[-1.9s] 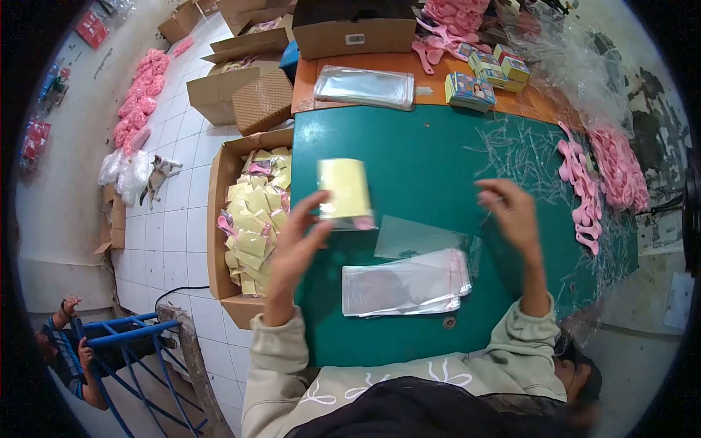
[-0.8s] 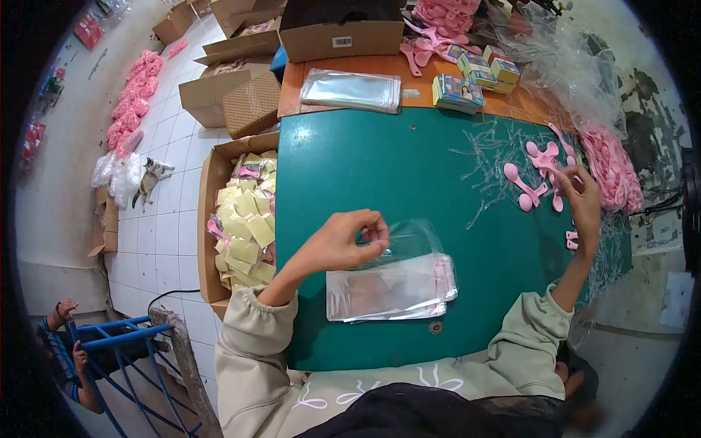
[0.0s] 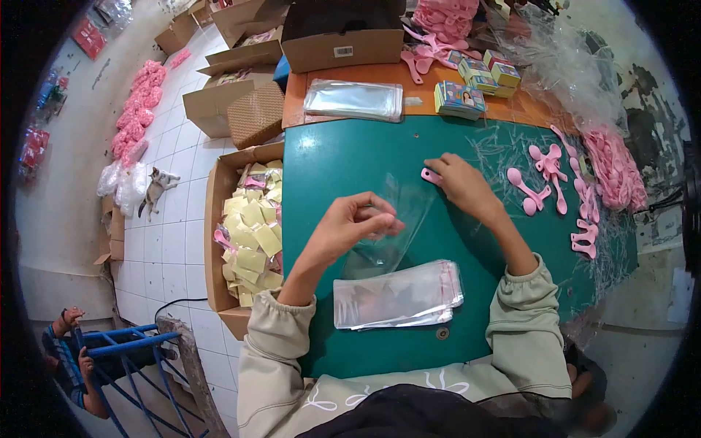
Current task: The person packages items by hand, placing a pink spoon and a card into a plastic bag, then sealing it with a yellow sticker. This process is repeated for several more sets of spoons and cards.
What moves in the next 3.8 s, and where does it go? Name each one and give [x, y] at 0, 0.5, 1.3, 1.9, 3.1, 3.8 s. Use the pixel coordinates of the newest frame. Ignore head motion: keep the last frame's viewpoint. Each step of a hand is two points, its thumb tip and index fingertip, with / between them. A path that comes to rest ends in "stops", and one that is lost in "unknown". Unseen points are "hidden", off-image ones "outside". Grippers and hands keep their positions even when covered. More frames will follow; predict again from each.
clear plastic bag: [389, 228] [390, 229] [390, 216] [386, 203] [407, 217] [414, 180]
pink plastic spoon: [447, 184] [450, 172] [379, 230] [365, 226] [397, 228] hidden
picture card with yellow back: hidden hidden hidden [469, 96] [401, 213] [400, 172]
left hand: [391, 215]/[390, 215] [396, 222]/[397, 215] [388, 191]/[404, 200] [371, 189]/[386, 198] [376, 226]/[377, 204] [372, 211]/[362, 183]
right hand: [440, 180]/[430, 165] [464, 156]/[466, 143] [431, 199]/[417, 183] [480, 90]/[488, 89] [424, 206]/[438, 204] [426, 190]/[427, 174]

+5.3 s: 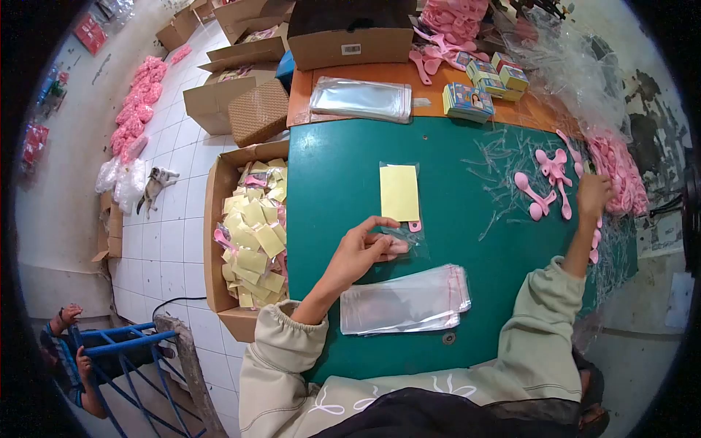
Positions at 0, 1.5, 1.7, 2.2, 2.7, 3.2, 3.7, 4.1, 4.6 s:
clear plastic bag: [401, 206] [397, 204] [363, 205] [260, 223] stops
pink plastic spoon: [414, 224] [415, 226] [378, 233] hidden hidden hidden hidden hidden hidden
picture card with yellow back: [400, 193] [397, 198] [364, 200] [259, 223] stops
clear plastic bag: hidden hidden hidden [402, 299] [402, 299] [402, 299] [409, 299] [404, 291] [409, 269]
pink plastic spoon: [542, 205] [542, 205] [542, 205] [542, 205] [556, 190] [575, 186] [496, 231] [479, 265] [481, 244]
left hand: [390, 237]/[395, 224] [392, 233]/[387, 217] [357, 239]/[350, 204] [243, 250]/[230, 233] [247, 249]/[235, 230] [300, 230]/[289, 199] [433, 283]/[433, 267] [425, 262]/[421, 256] [424, 258]/[421, 244]
right hand: [554, 172]/[552, 168] [421, 221]/[418, 206] [471, 201]/[470, 189] [555, 214]/[556, 197] [571, 197]/[571, 188] [582, 168]/[591, 161] [524, 217]/[525, 212] [499, 241]/[505, 239] [511, 226]/[520, 221]

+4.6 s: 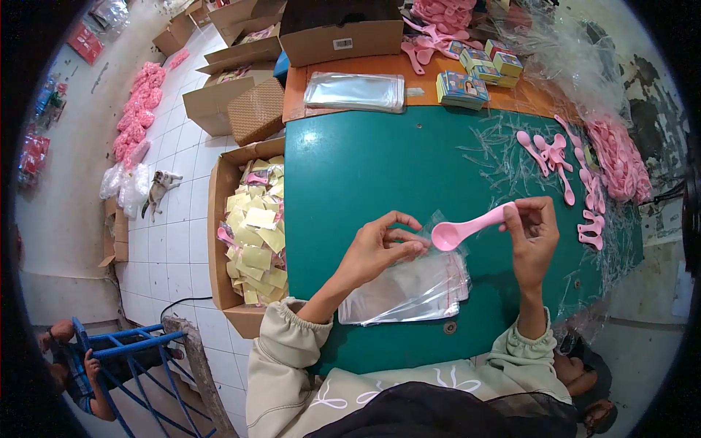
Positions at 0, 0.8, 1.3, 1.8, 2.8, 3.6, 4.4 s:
clear plastic bag: [407, 257] [419, 234] [385, 221] [384, 217] [415, 244] [419, 212] [389, 186]
pink plastic spoon: [473, 226] [417, 241] [363, 244] [362, 249] [397, 261] [409, 225] [403, 196]
picture card with yellow back: hidden hidden hidden [472, 82] [417, 235] [407, 208] [382, 171]
left hand: [419, 245]/[417, 231] [408, 227]/[427, 226] [345, 208]/[371, 203] [361, 195]/[386, 200] [400, 245]/[402, 208] [373, 219]/[354, 174] [373, 231]/[350, 198]
right hand: [507, 208]/[516, 204] [548, 194]/[522, 187] [486, 88]/[489, 93] [486, 81]/[492, 82] [434, 236]/[442, 227] [440, 208]/[439, 196] [394, 247]/[395, 234]

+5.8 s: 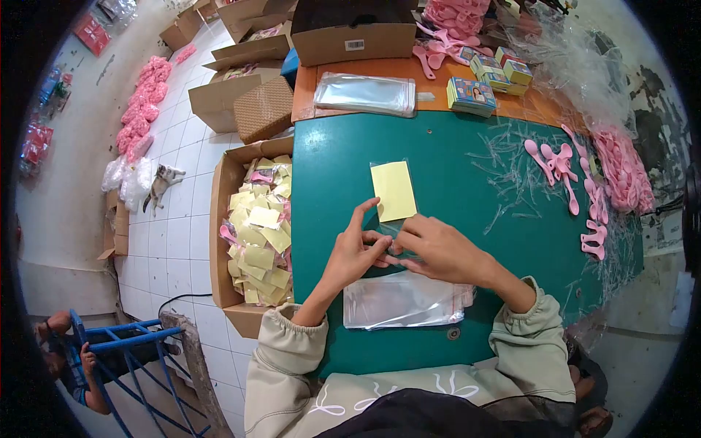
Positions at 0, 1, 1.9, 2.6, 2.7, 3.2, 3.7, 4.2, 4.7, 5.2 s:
clear plastic bag: [395, 204] [395, 205] [395, 199] [391, 205] [363, 205] [249, 228] stops
pink plastic spoon: hidden [409, 219] [413, 223] [407, 232] [381, 233] hidden hidden hidden hidden hidden
picture card with yellow back: [393, 191] [392, 189] [394, 193] [390, 199] [362, 200] [248, 228] stops
clear plastic bag: hidden hidden hidden hidden [411, 288] [411, 288] [416, 287] [414, 252] [416, 250] [419, 229]
pink plastic spoon: [539, 160] [539, 160] [539, 160] [539, 160] [539, 160] [543, 152] [486, 202] [474, 239] [451, 224] [411, 242]
left hand: [389, 238]/[376, 201] [385, 236]/[393, 230] [386, 237]/[382, 232] [380, 235]/[377, 211] [352, 239]/[346, 209] [238, 236]/[228, 221] [436, 265]/[430, 252] [413, 242]/[409, 235] [417, 237]/[416, 223] [416, 212]/[431, 215]
right hand: [405, 263]/[402, 248] [538, 170]/[541, 156] [419, 220]/[421, 221] [423, 220]/[421, 210] [466, 191]/[465, 183] [556, 161]/[560, 162] [512, 180]/[515, 173] [489, 212]/[497, 207] [482, 197]/[489, 193] [457, 220]/[453, 208]

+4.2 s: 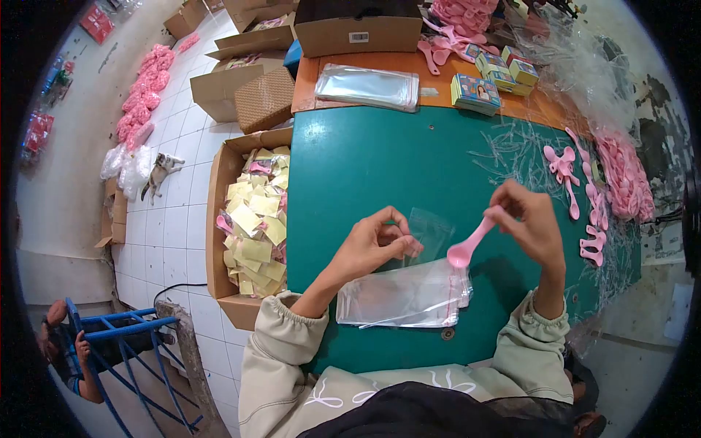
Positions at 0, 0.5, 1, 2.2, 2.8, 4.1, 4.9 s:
clear plastic bag: [411, 250] [413, 247] [417, 226] [420, 231] [429, 216] [395, 197] [388, 192]
pink plastic spoon: [473, 240] [450, 223] [406, 239] [391, 252] [412, 233] hidden [393, 211]
picture card with yellow back: hidden hidden hidden [436, 219] [427, 210] [393, 182] [388, 177]
left hand: [410, 240]/[407, 232] [415, 235]/[414, 220] [414, 209]/[430, 213] [411, 217]/[419, 209] [385, 232]/[386, 183] [381, 234]/[363, 189] [367, 222]/[358, 186]
right hand: [489, 212]/[498, 207] [482, 196]/[490, 192] [456, 219]/[452, 207] [452, 219]/[457, 203] [455, 212]/[469, 208] [407, 254]/[403, 236] [396, 248]/[398, 232]

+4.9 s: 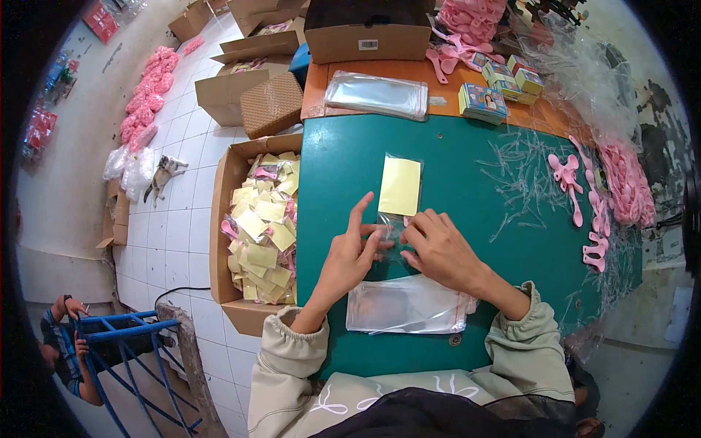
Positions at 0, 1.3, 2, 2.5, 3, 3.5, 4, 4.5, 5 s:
clear plastic bag: [399, 200] [405, 209] [410, 207] [404, 199] [403, 200] [251, 212] [261, 213] [273, 214] [273, 214]
pink plastic spoon: [407, 220] [420, 222] [424, 223] [423, 226] [422, 227] hidden hidden hidden hidden
picture card with yellow back: [400, 186] [402, 190] [407, 192] [403, 194] [402, 196] [249, 207] [260, 210] [273, 213] [273, 213]
pink plastic spoon: hidden hidden hidden hidden hidden hidden [583, 157] [491, 253] [474, 262]
left hand: [379, 231]/[370, 194] [391, 240]/[390, 213] [392, 240]/[393, 222] [395, 236]/[389, 235] [394, 235]/[390, 214] [246, 237]/[236, 220] [290, 214]/[295, 207] [441, 272]/[437, 260] [422, 254]/[416, 248]
right hand: [407, 256]/[409, 240] [541, 176]/[542, 174] [430, 238]/[434, 229] [430, 221]/[432, 220] [430, 221]/[425, 206] [572, 177]/[574, 170] [581, 157]/[575, 158] [502, 254]/[495, 241] [483, 255]/[482, 248]

